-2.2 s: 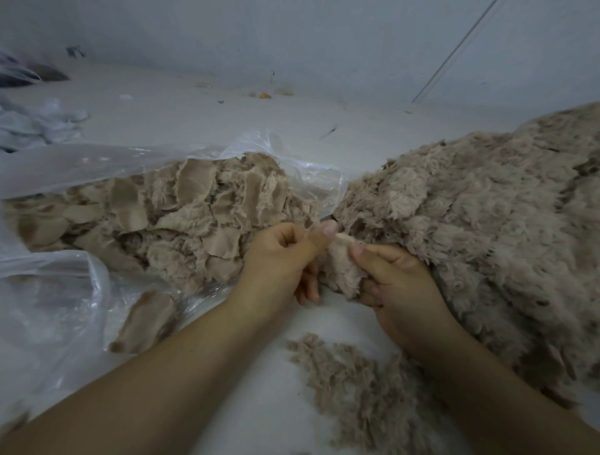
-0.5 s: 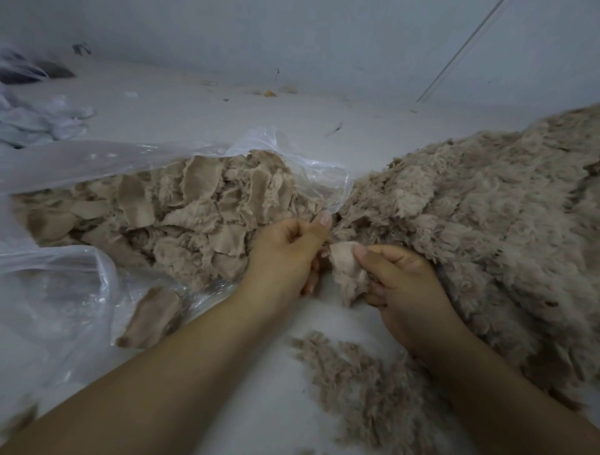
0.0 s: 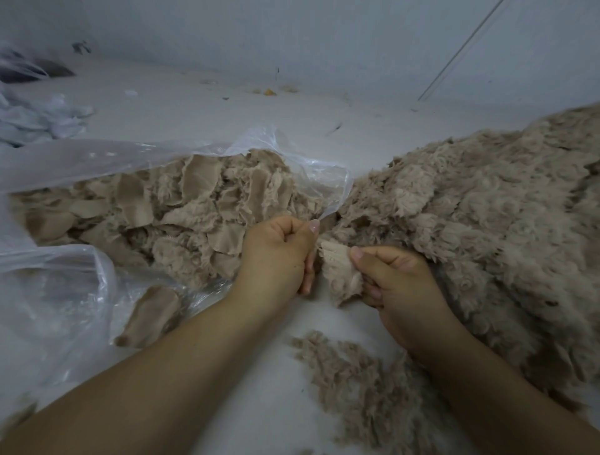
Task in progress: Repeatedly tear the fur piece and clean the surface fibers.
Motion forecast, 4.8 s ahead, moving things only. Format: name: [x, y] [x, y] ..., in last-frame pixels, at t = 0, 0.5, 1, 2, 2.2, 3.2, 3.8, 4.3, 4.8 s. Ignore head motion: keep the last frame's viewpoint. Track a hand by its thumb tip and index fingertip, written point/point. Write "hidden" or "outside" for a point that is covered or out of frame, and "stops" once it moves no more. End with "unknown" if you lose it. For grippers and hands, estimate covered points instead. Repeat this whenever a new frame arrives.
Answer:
small beige fur piece: [339, 269] [345, 255] [344, 257] [337, 257] [340, 252] hidden hidden hidden hidden
left hand: [314, 220]/[308, 254] [352, 260]/[326, 274] [328, 258]/[326, 263] [349, 260]/[342, 281] [328, 245]/[333, 260] [273, 215]/[265, 218] [291, 237]/[287, 230] [276, 233]/[286, 225] [313, 293]/[315, 223]
right hand: [351, 250]/[337, 262] [360, 240]/[347, 260] [353, 254]/[343, 267] [351, 242]/[356, 276] [359, 240]/[359, 270] [357, 242]/[341, 260] [355, 246]/[340, 262] [360, 251]/[343, 260] [361, 253]/[346, 265]

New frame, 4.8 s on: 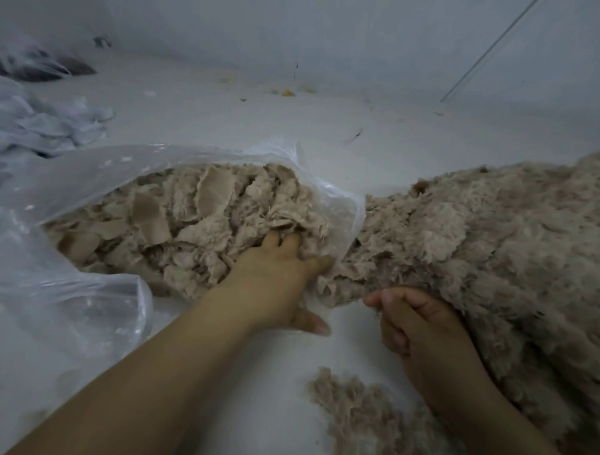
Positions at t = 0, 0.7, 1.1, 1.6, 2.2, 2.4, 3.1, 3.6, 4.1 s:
small beige fur piece: hidden hidden hidden hidden [353, 269] [369, 284] [377, 301] [367, 308] [386, 291]
left hand: [330, 328]/[334, 250] [293, 272]/[301, 237] [302, 243]/[293, 235] [272, 245]/[276, 242] [359, 275]/[344, 279] [372, 287]/[379, 287] [368, 287]/[370, 261] [363, 268]/[369, 284] [387, 293]/[380, 288]
right hand: [382, 292]/[366, 302] [387, 295]/[367, 304] [391, 297]/[366, 303] [385, 293]/[365, 301] [377, 289]/[361, 281] [379, 285]/[364, 271] [383, 285]/[371, 283] [368, 289]/[360, 306] [390, 298]/[382, 301]

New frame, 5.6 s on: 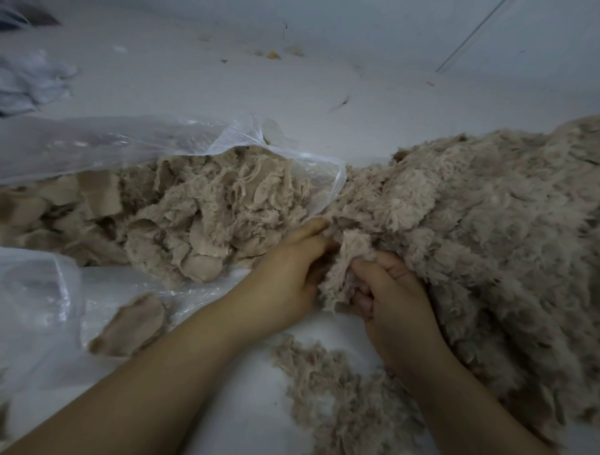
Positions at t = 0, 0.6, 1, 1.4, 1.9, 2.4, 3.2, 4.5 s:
small beige fur piece: [345, 268] [334, 268] [336, 264] [328, 265] [327, 269] [335, 263] [337, 269] [255, 163]
left hand: [316, 263]/[338, 240] [334, 244]/[328, 261] [327, 235]/[327, 265] [313, 232]/[313, 262] [311, 233]/[321, 253] [328, 249]/[323, 265] [336, 288]/[310, 300] [237, 192]/[244, 182]
right hand: [346, 260]/[332, 256] [339, 261]/[327, 275] [343, 253]/[324, 268] [337, 261]/[332, 288] [341, 261]/[328, 282] [345, 256]/[342, 289] [347, 252]/[329, 254] [344, 265]/[332, 278]

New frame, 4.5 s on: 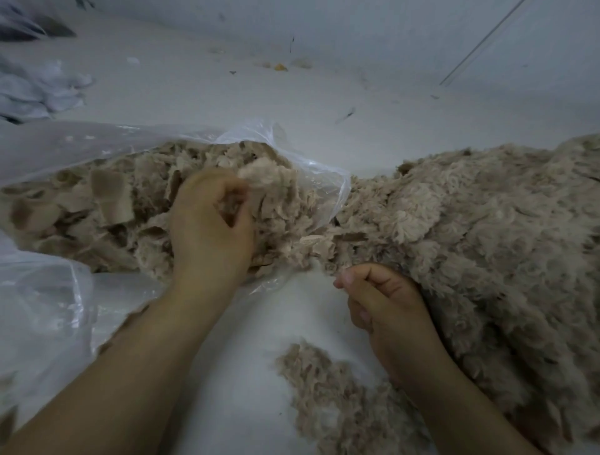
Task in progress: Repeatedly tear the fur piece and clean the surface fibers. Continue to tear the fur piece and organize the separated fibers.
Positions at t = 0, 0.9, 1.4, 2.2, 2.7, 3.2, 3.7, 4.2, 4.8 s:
small beige fur piece: hidden [340, 269] [338, 264] [346, 274] [325, 252] [310, 253] [348, 317] [344, 296] [337, 286]
left hand: [246, 202]/[253, 193] [332, 257]/[345, 257] [319, 247]/[323, 252] [336, 261]/[331, 264] [303, 233]/[301, 240] [282, 254]/[286, 264] [326, 318]/[324, 335] [356, 270]/[355, 281] [337, 244]/[342, 262]
right hand: [350, 276]/[337, 288] [336, 272]/[322, 255] [353, 267]/[331, 258] [341, 280]/[335, 242] [351, 268]/[341, 265] [361, 264]/[368, 272] [359, 267]/[349, 266] [354, 266]/[352, 265] [347, 264]/[333, 281]

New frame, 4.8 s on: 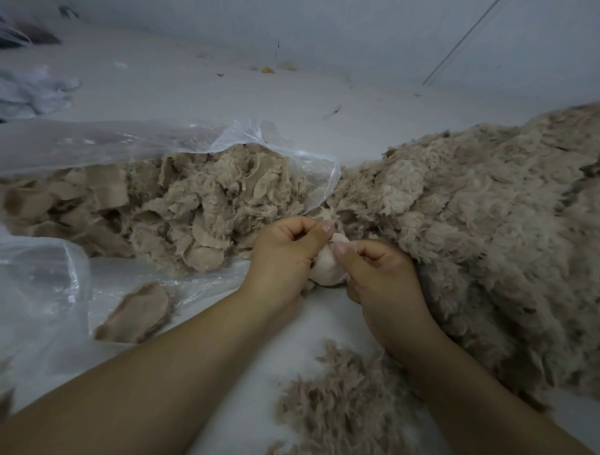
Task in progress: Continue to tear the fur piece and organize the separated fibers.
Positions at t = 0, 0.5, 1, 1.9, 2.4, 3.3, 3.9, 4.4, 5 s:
small beige fur piece: [329, 262] [334, 263] [343, 254] [350, 259] [338, 255] hidden hidden hidden hidden
small beige fur piece: hidden hidden hidden hidden hidden [311, 259] [319, 261] [328, 250] [327, 243]
left hand: [328, 223]/[333, 238] [322, 222]/[329, 240] [320, 230]/[316, 246] [342, 342]/[331, 340] [334, 241]/[332, 253] [278, 226]/[279, 187] [309, 268]/[317, 245] [318, 232]/[326, 243] [313, 226]/[308, 239]
right hand: [338, 241]/[326, 256] [344, 242]/[330, 251] [359, 236]/[350, 248] [356, 241]/[354, 251] [353, 233]/[347, 260] [343, 242]/[331, 239] [341, 243]/[331, 239] [326, 252]/[324, 256] [338, 252]/[339, 249]

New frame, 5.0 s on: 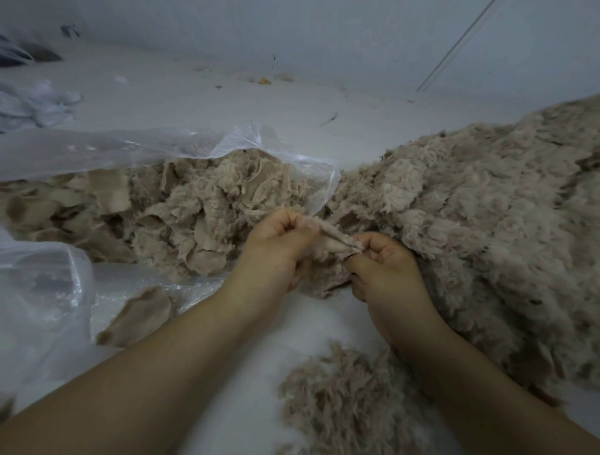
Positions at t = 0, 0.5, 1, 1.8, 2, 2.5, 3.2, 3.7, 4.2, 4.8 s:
small beige fur piece: [329, 242] [331, 243] [314, 229] [337, 244] [326, 257] [320, 266] [338, 259] [335, 258] [340, 253] [337, 268]
left hand: [314, 226]/[310, 238] [322, 224]/[330, 245] [311, 217]/[321, 238] [331, 244]/[325, 247] [340, 246]/[328, 261] [321, 221]/[303, 259] [344, 242]/[301, 265] [325, 232]/[325, 250] [331, 238]/[320, 251] [313, 226]/[320, 228]
right hand: [340, 252]/[341, 249] [331, 254]/[326, 260] [349, 243]/[348, 239] [335, 247]/[331, 257] [323, 266]/[317, 271] [332, 251]/[322, 269] [354, 236]/[348, 258] [347, 250]/[334, 254] [347, 240]/[331, 250] [335, 248]/[333, 270]

